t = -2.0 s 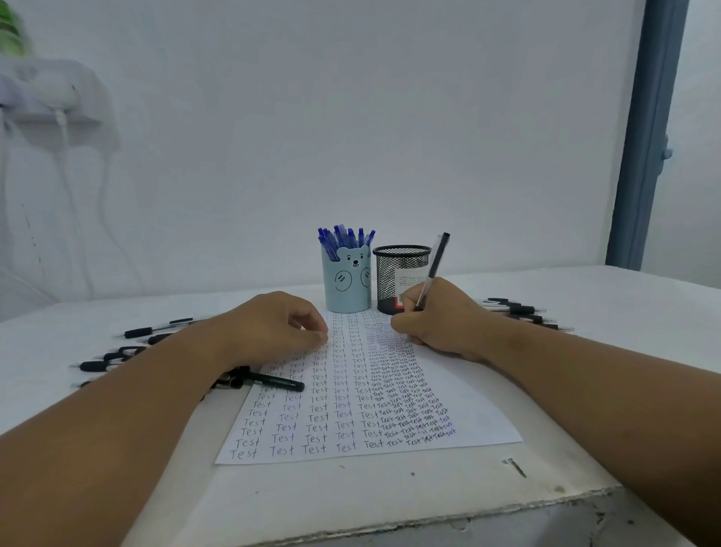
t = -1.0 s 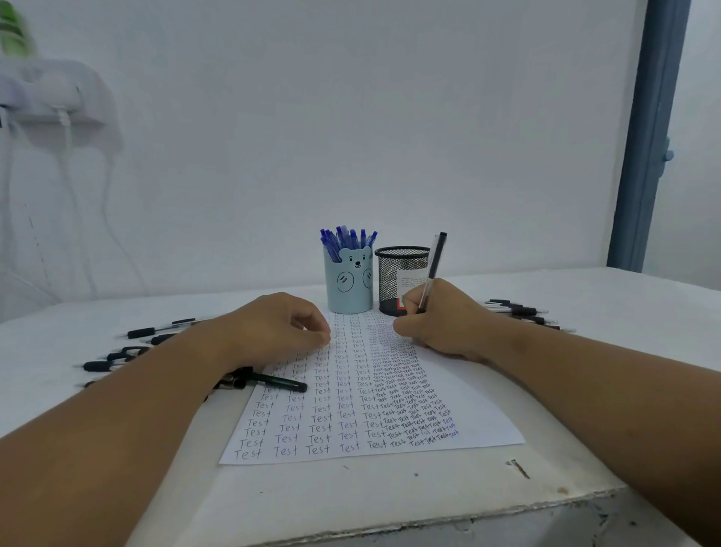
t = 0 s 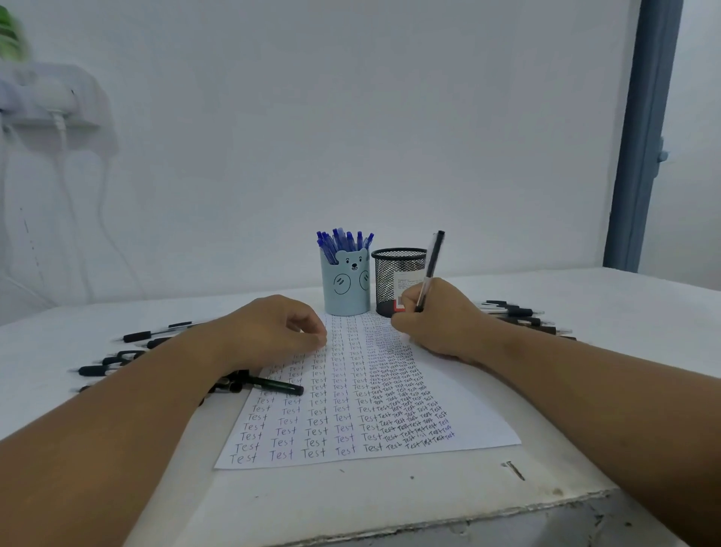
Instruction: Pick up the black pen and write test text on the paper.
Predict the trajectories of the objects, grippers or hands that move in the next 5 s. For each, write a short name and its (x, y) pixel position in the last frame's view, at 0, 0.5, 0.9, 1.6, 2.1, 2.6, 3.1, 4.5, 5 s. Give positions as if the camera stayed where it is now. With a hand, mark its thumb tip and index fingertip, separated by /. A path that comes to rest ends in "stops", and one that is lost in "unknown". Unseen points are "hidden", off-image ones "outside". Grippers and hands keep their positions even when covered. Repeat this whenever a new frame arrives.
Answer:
black pen with clear barrel: (429, 274) (398, 257) (404, 272) (474, 297) (478, 301) (478, 301) (478, 301) hidden hidden
left hand: (327, 337)/(326, 339) (326, 338)/(326, 339) (325, 337)/(326, 339) (325, 336)/(326, 339) (323, 331)/(324, 334) (259, 318)/(262, 317) (215, 238)/(229, 247) (351, 334)/(343, 335) (343, 355)/(337, 343)
right hand: (399, 318)/(421, 326) (389, 263)/(397, 275) (401, 275)/(406, 292) (487, 303)/(472, 303) (463, 294)/(456, 297) (351, 336)/(347, 342) (356, 342)/(354, 349) (407, 304)/(408, 312) (397, 327)/(408, 338)

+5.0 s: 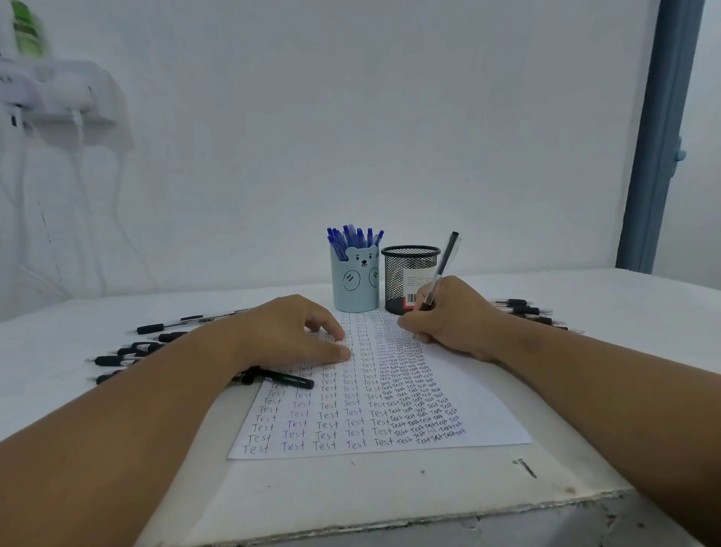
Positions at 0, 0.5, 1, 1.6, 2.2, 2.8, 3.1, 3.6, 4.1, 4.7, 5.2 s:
black pen with clear barrel: (440, 273) (440, 272) (438, 273) (437, 272) (437, 271) (451, 259) (439, 242) (447, 280) (470, 294) (485, 300) (485, 300)
right hand: (406, 324)/(418, 335) (411, 324)/(421, 336) (412, 324)/(424, 330) (411, 322)/(425, 324) (412, 322)/(428, 325) (419, 249)/(421, 305) (423, 243)/(430, 248) (438, 281)/(431, 278) (466, 296)/(445, 295) (460, 298)/(445, 300) (440, 316)/(429, 320)

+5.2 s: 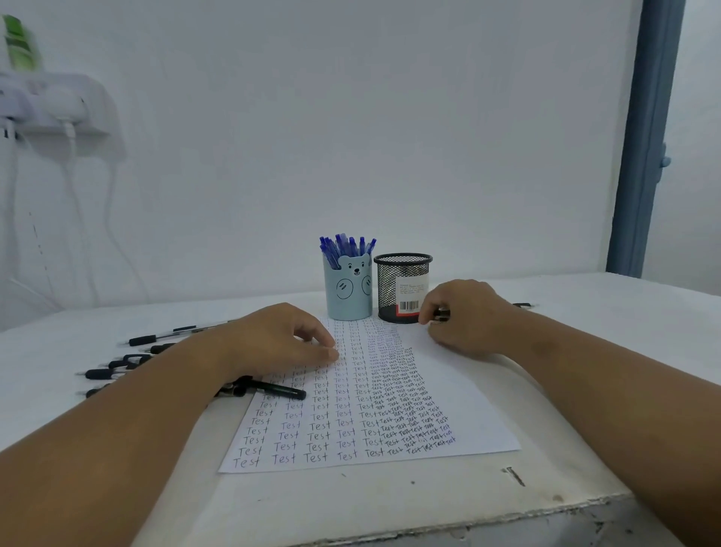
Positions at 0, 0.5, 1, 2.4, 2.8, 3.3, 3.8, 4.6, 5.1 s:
black pen with clear barrel: (204, 327) (216, 324) (225, 322) (277, 282) (345, 282) (434, 289) stops
left hand: (342, 353)/(337, 350) (331, 333)/(327, 333) (234, 327)/(236, 330) (243, 243)/(263, 264) (296, 248)/(330, 268) (347, 359)/(344, 349) stops
right hand: (432, 324)/(421, 328) (383, 331)/(377, 332) (354, 350)/(350, 351) (347, 334)/(349, 304) (376, 311)/(381, 317) (401, 323)/(402, 330) (407, 328)/(414, 337) stops

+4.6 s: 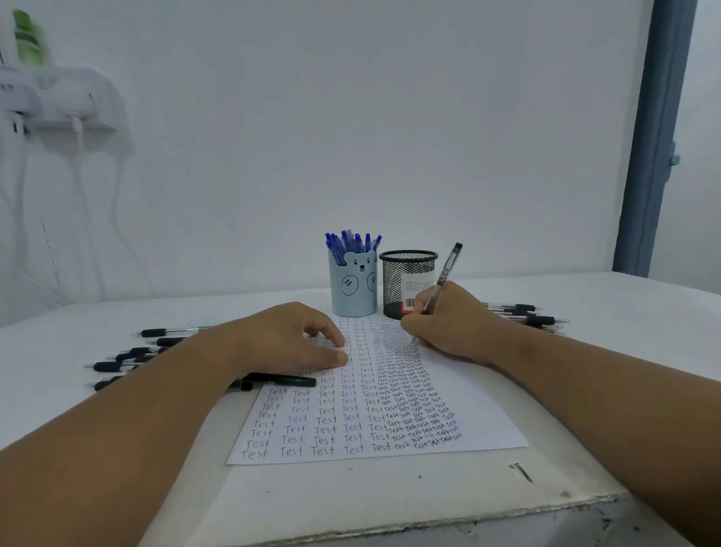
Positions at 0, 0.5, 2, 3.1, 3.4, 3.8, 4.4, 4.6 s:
black pen with clear barrel: (440, 284) (441, 283) (446, 276) (458, 261) (482, 298) hidden hidden hidden
right hand: (409, 322)/(423, 333) (411, 323)/(423, 333) (415, 258)/(421, 312) (453, 260)/(443, 239) (488, 298)/(462, 296) (461, 293)/(464, 301) (457, 290)/(455, 308) (424, 309)/(448, 311)

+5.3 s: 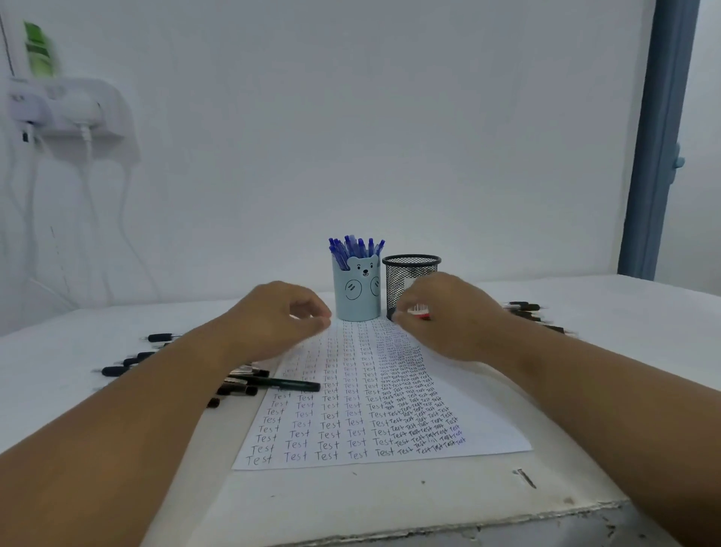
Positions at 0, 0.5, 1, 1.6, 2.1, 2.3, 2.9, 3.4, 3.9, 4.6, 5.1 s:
black pen with clear barrel: (169, 337) hidden hidden (279, 289) (328, 295) (382, 263) (446, 290) stops
left hand: (331, 320)/(332, 321) (232, 330)/(233, 345) (248, 313)/(263, 326) (244, 263)/(247, 252) (300, 252)/(313, 260) (306, 245)/(343, 268) (349, 355)/(345, 349) stops
right hand: (394, 310)/(404, 322) (360, 346)/(356, 347) (362, 345)/(357, 349) (364, 340)/(357, 335) (358, 328)/(358, 320) (393, 307)/(399, 316) (413, 324)/(417, 336) (411, 326)/(417, 341) (411, 324)/(419, 339) (412, 323)/(424, 336) (412, 322)/(427, 332)

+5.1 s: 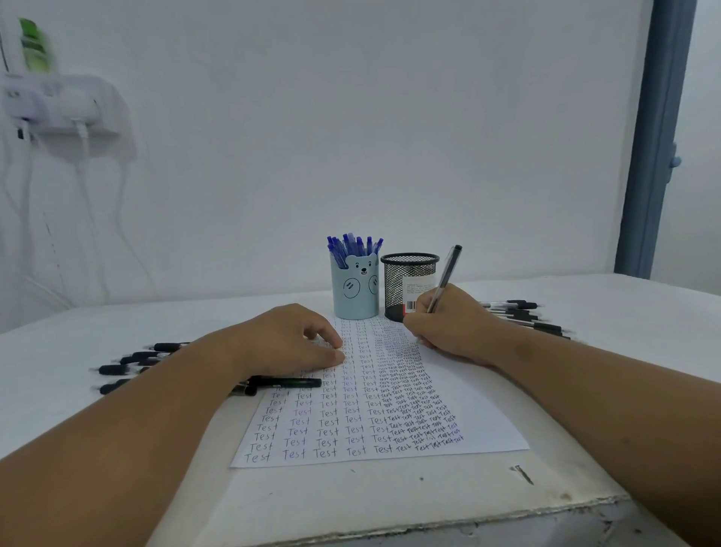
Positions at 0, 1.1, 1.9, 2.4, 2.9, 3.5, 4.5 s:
black pen with clear barrel: (443, 284) (422, 272) (422, 276) (431, 274) (478, 306) (496, 305) (496, 305)
black pen with clear barrel: hidden (178, 346) (178, 346) (178, 346) (178, 346) hidden (221, 268)
left hand: (347, 353)/(343, 347) (346, 352)/(344, 346) (343, 351)/(344, 347) (344, 350)/(344, 347) (344, 349)/(344, 349) (250, 320)/(250, 321) (186, 228)/(203, 245)
right hand: (411, 320)/(426, 330) (415, 265)/(414, 277) (426, 279)/(411, 287) (431, 274)/(417, 274) (490, 303)/(465, 300) (379, 337)/(369, 339) (380, 342)/(369, 343)

